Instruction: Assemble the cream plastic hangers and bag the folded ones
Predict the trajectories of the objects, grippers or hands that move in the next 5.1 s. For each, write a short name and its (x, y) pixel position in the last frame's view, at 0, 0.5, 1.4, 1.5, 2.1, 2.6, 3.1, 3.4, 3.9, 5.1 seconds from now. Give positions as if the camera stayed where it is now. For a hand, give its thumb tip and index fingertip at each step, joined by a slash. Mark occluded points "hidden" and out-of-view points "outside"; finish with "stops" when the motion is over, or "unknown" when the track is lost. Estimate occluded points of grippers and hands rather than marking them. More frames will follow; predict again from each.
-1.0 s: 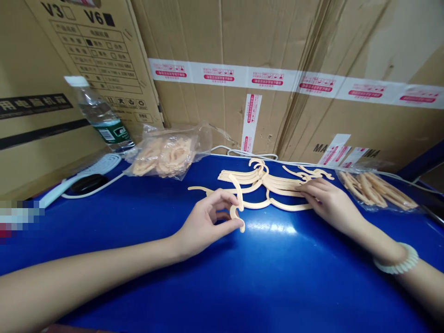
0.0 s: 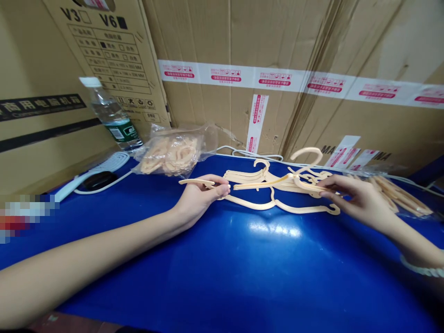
cream plastic hanger: (288, 179) (291, 187) (296, 195) (295, 195) (282, 172) (274, 182) (278, 209) stops
cream hooked hanger end piece: (204, 184) (216, 182) (217, 183) (215, 183) (203, 180) (205, 200) (208, 203) (213, 192) (209, 196) (210, 200)
left hand: (233, 187)/(226, 184) (235, 186)/(228, 189) (236, 189)/(228, 192) (236, 190)/(227, 193) (231, 184)/(222, 184) (247, 250)/(259, 253) (247, 244)/(255, 226) (243, 242)/(254, 213) (242, 241)/(252, 211) (246, 250)/(262, 246)
right hand: (321, 193)/(318, 190) (323, 193)/(320, 191) (327, 193)/(322, 193) (325, 195)/(321, 195) (318, 198)/(315, 196) (312, 210)/(316, 208) (319, 226)/(322, 228) (315, 220)/(311, 208) (313, 216)/(312, 214) (298, 235)/(311, 244)

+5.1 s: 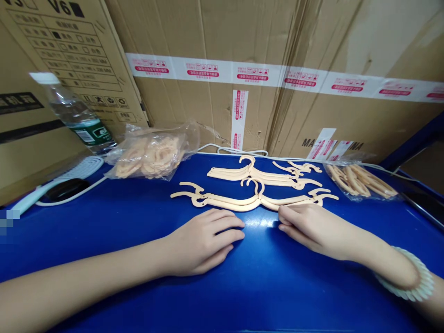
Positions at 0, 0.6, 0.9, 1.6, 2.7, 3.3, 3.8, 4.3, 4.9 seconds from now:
cream hooked hanger end piece: (289, 169) (289, 169) (289, 169) (289, 169) (289, 169) (289, 169) (290, 168) (301, 167) (256, 193)
left hand: (231, 245)/(246, 239) (231, 244)/(246, 239) (231, 244)/(245, 239) (231, 245)/(246, 239) (231, 245)/(245, 240) (230, 246)/(244, 240) (231, 246)/(244, 240) (231, 246)/(245, 240) (230, 245)/(253, 221)
right hand: (280, 225)/(292, 232) (283, 230)/(292, 236) (294, 235)/(295, 238) (295, 232)/(295, 236) (308, 188)/(312, 191) (303, 176)/(297, 178) (304, 175)/(299, 175) (311, 165)/(315, 165) (278, 200)/(282, 201)

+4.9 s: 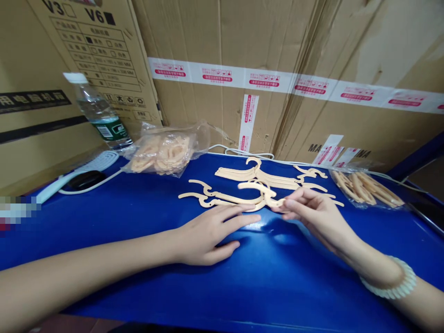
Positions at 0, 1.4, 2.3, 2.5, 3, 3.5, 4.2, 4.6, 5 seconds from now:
cream plastic hanger: (257, 176) (277, 156) (282, 184) (282, 185) (279, 188) (271, 173) (262, 200) (264, 209) (267, 206)
cream hooked hanger end piece: (265, 193) (198, 173) (203, 174) (205, 174) (200, 175) (193, 174) (192, 221) (193, 208) (198, 203)
left hand: (237, 242)/(260, 221) (224, 182)/(218, 177) (223, 184)/(216, 187) (224, 186)/(217, 188) (222, 187)/(211, 188) (219, 180)/(209, 181) (239, 286)/(259, 265) (242, 282)/(253, 252) (242, 280)/(253, 248)
right hand: (284, 201)/(288, 203) (304, 183)/(308, 181) (304, 190)/(300, 185) (304, 190)/(300, 185) (302, 194)/(298, 190) (301, 196)/(298, 192) (305, 217)/(312, 215) (310, 225)/(311, 225) (311, 221)/(313, 221)

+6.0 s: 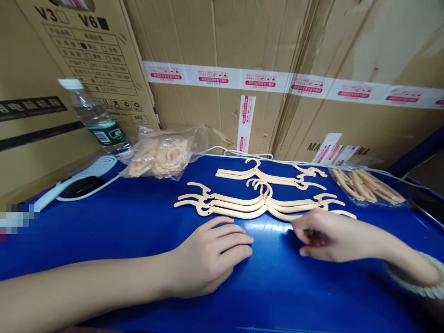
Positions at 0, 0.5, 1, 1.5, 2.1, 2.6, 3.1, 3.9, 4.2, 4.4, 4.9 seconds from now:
left hand: (238, 257)/(254, 253) (238, 254)/(251, 258) (242, 255)/(252, 255) (240, 253)/(246, 257) (240, 253)/(251, 253) (233, 250)/(241, 258) (234, 251)/(244, 256) (231, 249)/(244, 253) (235, 248)/(244, 252) (234, 250)/(242, 254) (234, 252)/(240, 260)
right hand: (304, 249)/(312, 247) (293, 264)/(302, 263) (296, 265)/(300, 266) (290, 265)/(295, 268) (288, 264)/(295, 267) (288, 264)/(295, 267) (288, 264)/(296, 267) (288, 264)/(296, 268) (287, 263)/(294, 267) (285, 252)/(292, 257) (320, 177)/(317, 174)

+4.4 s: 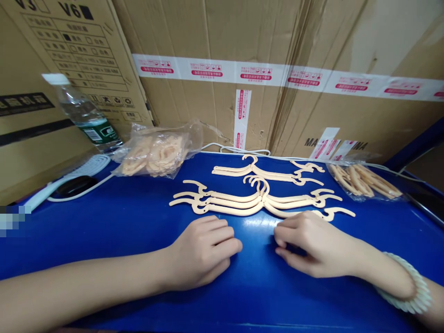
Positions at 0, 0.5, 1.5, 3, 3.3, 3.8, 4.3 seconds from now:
cream plastic hanger: (253, 169) (253, 169) (253, 169) (253, 169) (252, 169) (252, 166) (267, 164)
cream hooked hanger end piece: (305, 167) (305, 167) (310, 168) (215, 193) (213, 189) (178, 177) (183, 171)
left hand: (230, 247)/(238, 251) (230, 249)/(236, 256) (230, 249)/(248, 253) (229, 215)/(218, 216) (228, 211)/(205, 210) (214, 178)/(212, 174) (211, 173)/(204, 175)
right hand: (282, 248)/(288, 253) (318, 172)/(315, 169) (325, 176)/(315, 173) (295, 185)/(289, 172) (292, 185)/(287, 179) (297, 182)/(299, 180) (302, 178)/(303, 176)

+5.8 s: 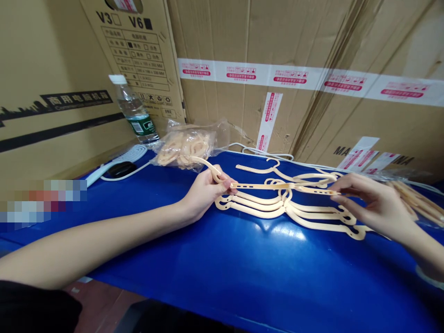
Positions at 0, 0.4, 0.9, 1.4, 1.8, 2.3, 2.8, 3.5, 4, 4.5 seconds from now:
cream plastic hanger: (293, 187) (295, 186) (294, 175) (298, 158) (287, 207) (290, 217) (290, 212) (288, 206) stops
cream hooked hanger end piece: (212, 169) (211, 169) (210, 169) (221, 166) (208, 216) (214, 214) (219, 202) (221, 194) (223, 203) (223, 203)
left hand: (238, 183)/(226, 183) (240, 183)/(227, 183) (241, 181)/(227, 183) (255, 233)/(260, 221) (260, 289)/(274, 261) (260, 288)/(273, 254) (255, 257)/(266, 228) (256, 249)/(266, 214) (256, 248)/(278, 257) (256, 247)/(272, 256)
right hand: (333, 196)/(332, 195) (337, 197)/(338, 195) (335, 198)/(336, 195) (340, 202)/(338, 199) (345, 235)/(345, 233) (347, 235)/(346, 238) (343, 228)/(346, 231) (338, 220)/(350, 225) (293, 256)/(305, 265) (294, 255)/(308, 262)

